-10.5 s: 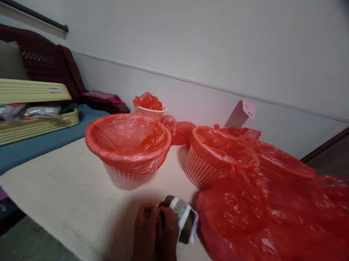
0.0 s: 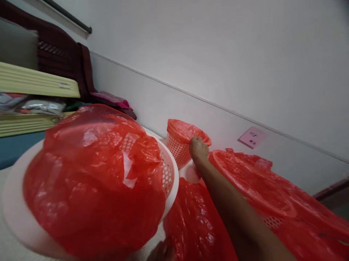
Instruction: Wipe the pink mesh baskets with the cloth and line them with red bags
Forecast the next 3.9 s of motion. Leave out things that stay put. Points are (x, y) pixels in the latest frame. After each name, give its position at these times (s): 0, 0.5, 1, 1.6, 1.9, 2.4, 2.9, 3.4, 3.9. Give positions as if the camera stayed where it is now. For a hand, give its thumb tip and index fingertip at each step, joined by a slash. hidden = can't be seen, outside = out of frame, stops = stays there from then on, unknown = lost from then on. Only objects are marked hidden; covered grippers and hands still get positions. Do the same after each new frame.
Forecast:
red plastic bag: hidden hidden (185, 260) outside outside outside outside outside outside
right hand: (195, 142)/(193, 141) (190, 147)/(191, 139) (171, 177)/(171, 163) outside outside outside outside outside outside

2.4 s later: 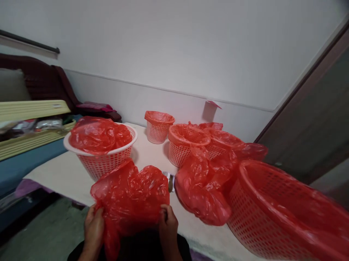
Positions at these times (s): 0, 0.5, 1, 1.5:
red plastic bag: (132, 199) (137, 199) (149, 195) (149, 194)
left hand: (106, 205)/(104, 202) (114, 203)/(112, 198) (142, 214)/(141, 218) (109, 202)/(110, 194)
right hand: (164, 209)/(160, 207) (166, 206)/(168, 196) (153, 209)/(152, 195) (156, 208)/(153, 196)

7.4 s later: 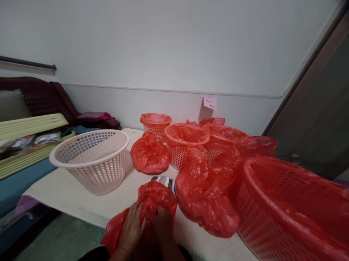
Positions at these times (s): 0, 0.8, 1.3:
left hand: (140, 216)/(142, 203) (141, 217)/(142, 203) (136, 210)/(140, 201)

